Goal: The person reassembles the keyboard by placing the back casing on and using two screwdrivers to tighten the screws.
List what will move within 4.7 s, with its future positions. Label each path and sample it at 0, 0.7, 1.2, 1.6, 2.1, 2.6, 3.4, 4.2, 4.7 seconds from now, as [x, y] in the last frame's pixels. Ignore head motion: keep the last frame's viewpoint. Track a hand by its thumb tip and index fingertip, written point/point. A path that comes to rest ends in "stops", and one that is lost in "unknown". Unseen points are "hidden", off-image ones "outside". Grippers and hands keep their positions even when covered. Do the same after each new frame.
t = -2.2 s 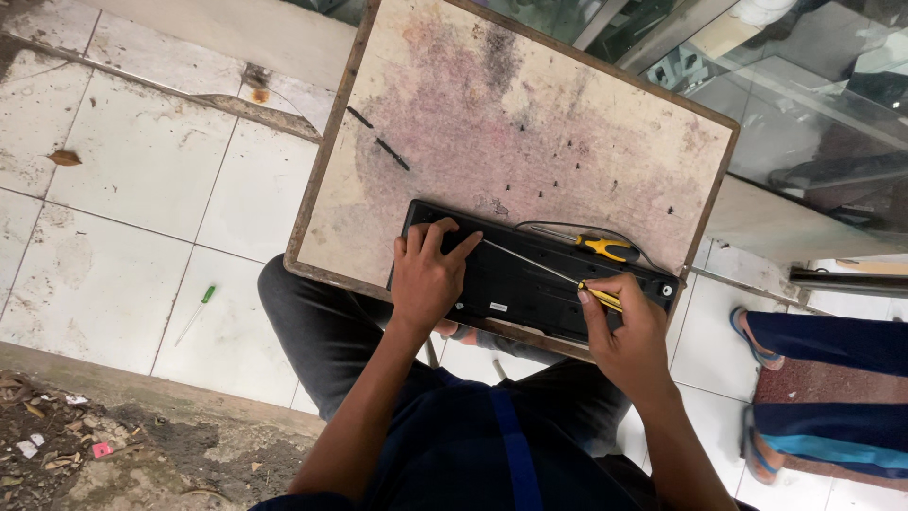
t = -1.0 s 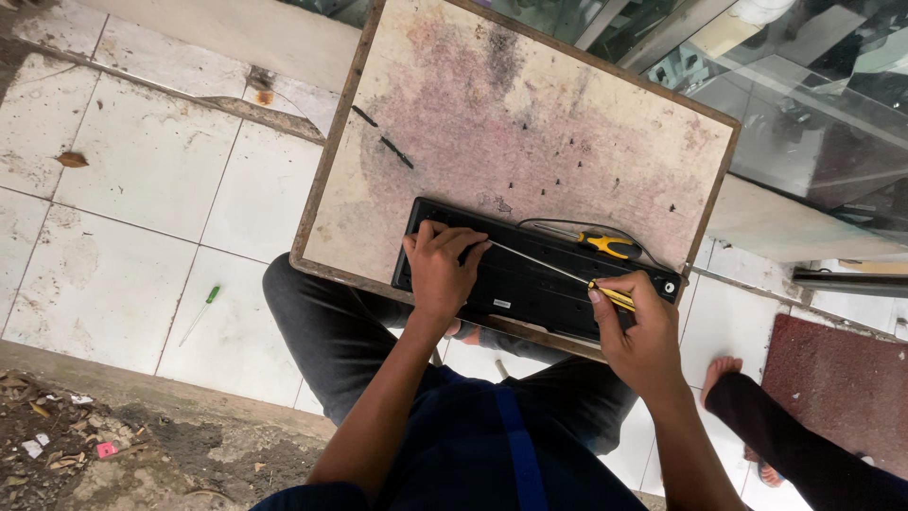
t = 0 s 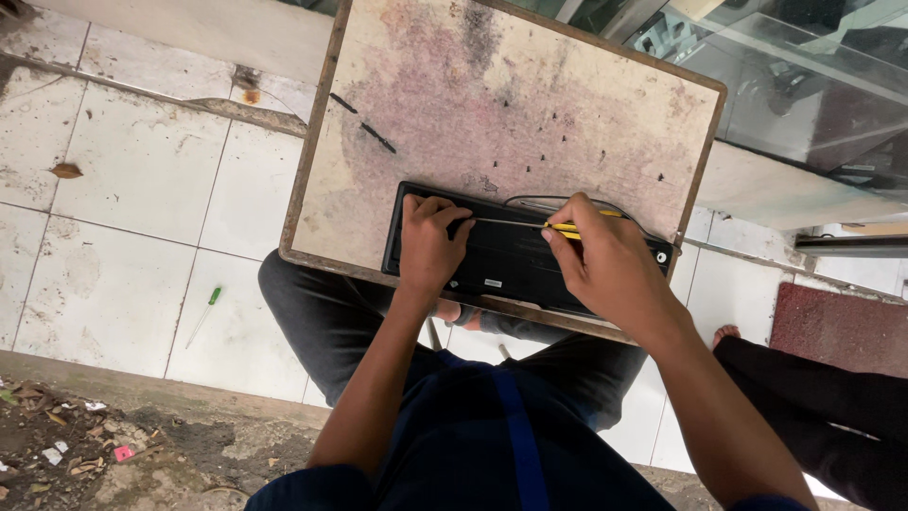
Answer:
long screwdriver with yellow striped handle: [542, 226] [564, 213] [555, 225] [555, 223] [548, 229] [548, 231] [549, 232] [579, 237] [585, 241]
left hand: [471, 217]/[467, 217] [473, 218]/[466, 215] [471, 220]/[464, 213] [472, 219]/[465, 212] [472, 217]/[465, 212] [470, 221]/[464, 214] [468, 222]/[465, 213] [464, 216]/[461, 211] [455, 206]/[442, 201]
right hand: [551, 237]/[556, 228] [576, 224]/[582, 217] [567, 235]/[570, 229] [568, 235]/[568, 227] [559, 242]/[561, 232] [557, 237]/[567, 242] [559, 239]/[566, 246] [584, 244]/[592, 253] [587, 252]/[591, 258]

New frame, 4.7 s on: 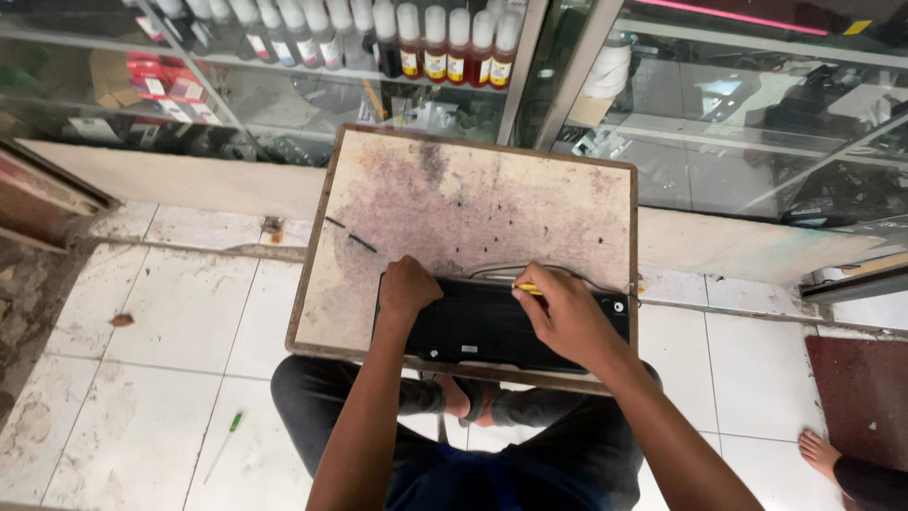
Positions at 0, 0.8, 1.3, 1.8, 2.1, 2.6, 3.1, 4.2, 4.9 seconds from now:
long screwdriver with yellow striped handle: [514, 285] [518, 299] [476, 286] [455, 266] [455, 264] [456, 265] [445, 260] [447, 272] [516, 284]
left hand: [431, 289]/[422, 289] [436, 299]/[433, 293] [445, 296]/[447, 281] [450, 294]/[453, 287] [449, 292]/[451, 285] [448, 292]/[451, 286] [453, 283]/[459, 272] [454, 279]/[464, 271] [452, 250]/[454, 241]
right hand: [518, 295]/[521, 298] [532, 307]/[529, 300] [483, 286]/[486, 282] [452, 262]/[461, 260] [452, 260]/[462, 258] [450, 263]/[460, 262] [437, 258]/[445, 243] [442, 259]/[458, 271] [514, 292]/[522, 295]

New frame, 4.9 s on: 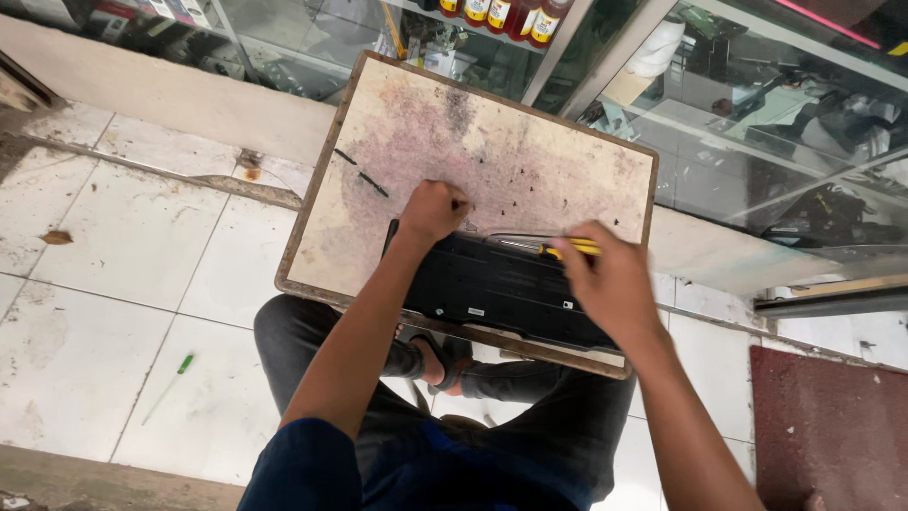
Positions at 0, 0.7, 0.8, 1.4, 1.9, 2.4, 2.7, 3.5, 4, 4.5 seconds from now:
long screwdriver with yellow striped handle: [556, 241] [610, 304] [601, 306] [552, 322] [550, 323] [552, 327] [540, 332] [552, 287] [548, 229] [525, 217]
left hand: [464, 205]/[466, 197] [484, 203]/[477, 191] [480, 205]/[477, 188] [460, 271]/[457, 263] [456, 275]/[452, 266] [457, 277]/[452, 267] [464, 272]/[459, 263] [501, 289]/[498, 275] [485, 250]/[490, 236] [482, 251]/[481, 249]
right hand: [553, 249]/[560, 254] [636, 316]/[632, 310] [626, 318]/[624, 311] [578, 337]/[577, 327] [572, 341]/[572, 328] [574, 344]/[573, 332] [558, 349]/[562, 344] [573, 296]/[574, 289] [558, 229]/[557, 226] [528, 212]/[530, 215]

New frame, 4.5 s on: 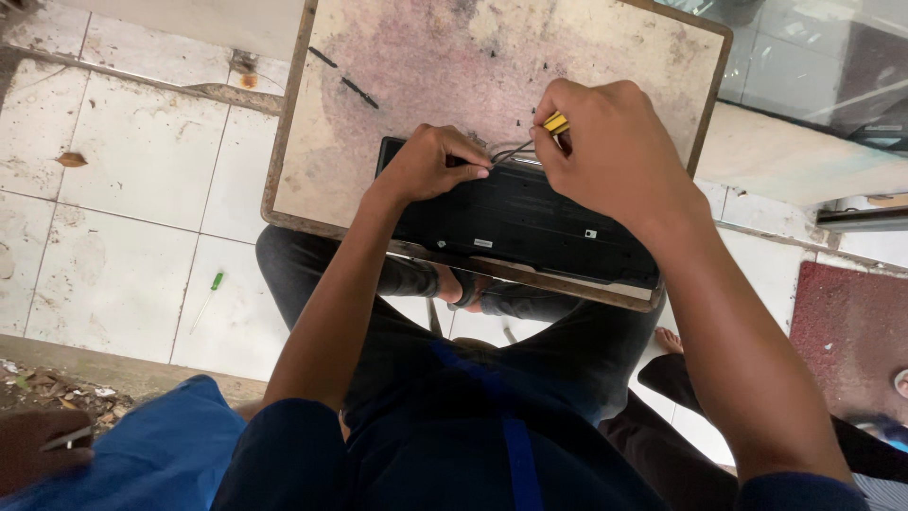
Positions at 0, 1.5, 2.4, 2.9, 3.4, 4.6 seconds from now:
left hand: [490, 175]/[489, 172] [482, 176]/[487, 171] [503, 171]/[501, 156] [494, 150]/[462, 174] [488, 150]/[467, 175] [487, 158]/[502, 159]
right hand: [542, 129]/[545, 132] [522, 126]/[527, 134] [503, 121]/[530, 138] [486, 122]/[514, 124] [495, 132]/[510, 108] [503, 157]/[502, 132]

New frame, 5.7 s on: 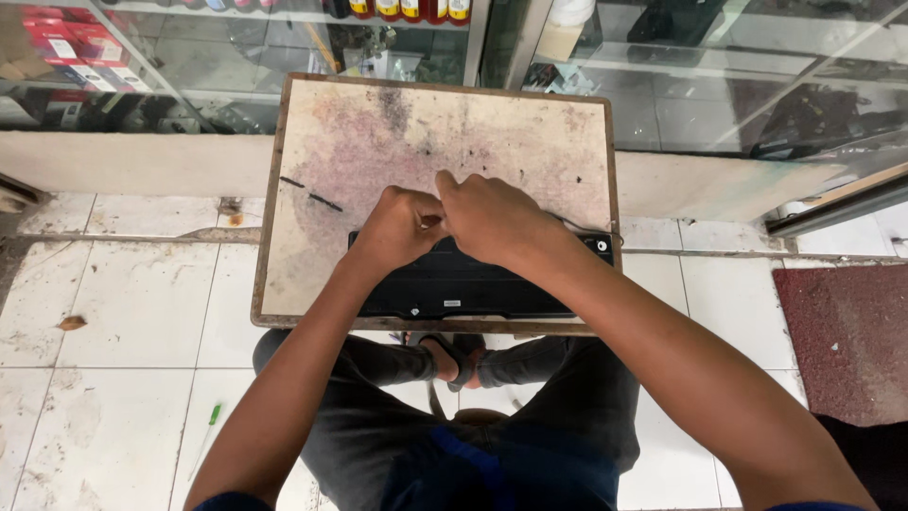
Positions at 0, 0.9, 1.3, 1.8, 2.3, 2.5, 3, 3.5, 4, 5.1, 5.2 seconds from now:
long screwdriver with yellow striped handle: hidden [552, 261] [545, 262] [544, 260] [543, 260] [543, 260] [549, 260] [612, 317] [626, 323] [612, 335] [614, 336]
left hand: [453, 226]/[454, 221] [432, 154]/[423, 153] [426, 158]/[429, 141] [411, 175]/[409, 171] [412, 171]/[410, 166] [413, 171]/[413, 163] [453, 180]/[453, 172] [509, 284]/[509, 256] [513, 303]/[508, 273] [500, 323]/[496, 298] [498, 322]/[495, 298]
right hand: [450, 218]/[454, 199] [553, 281]/[559, 284] [545, 286]/[551, 291] [544, 283]/[550, 288] [544, 285]/[552, 290] [543, 286]/[550, 291] [556, 283]/[560, 279] [668, 320]/[644, 324] [686, 320]/[664, 329] [668, 329]/[649, 339] [670, 329]/[651, 340]

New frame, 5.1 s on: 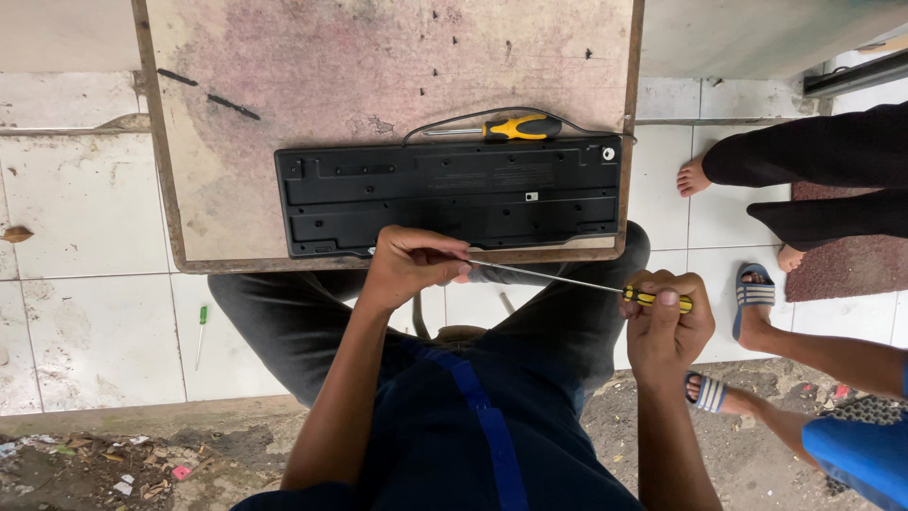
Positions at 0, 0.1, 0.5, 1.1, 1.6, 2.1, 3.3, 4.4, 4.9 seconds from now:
long screwdriver with yellow striped handle: [603, 288] [605, 288] [603, 291] [570, 194] [521, 169] [572, 125] [611, 113] [652, 170] [642, 172]
black keyboard: [450, 196] [450, 196] [450, 196] [450, 196] [400, 183] stops
left hand: [472, 273]/[467, 243] [469, 272]/[465, 243] [465, 276]/[461, 250] [448, 199]/[444, 186] [393, 175]/[396, 162] [405, 169]/[397, 152] [520, 151]/[527, 115] [563, 187]/[578, 157] [558, 189]/[577, 154]
right hand: [671, 288]/[646, 295] [673, 288]/[649, 295] [669, 289]/[646, 298] [628, 179]/[613, 199] [579, 149]/[562, 173] [616, 100]/[617, 106] [626, 99]/[649, 101] [663, 165]/[676, 168] [652, 168]/[668, 172]

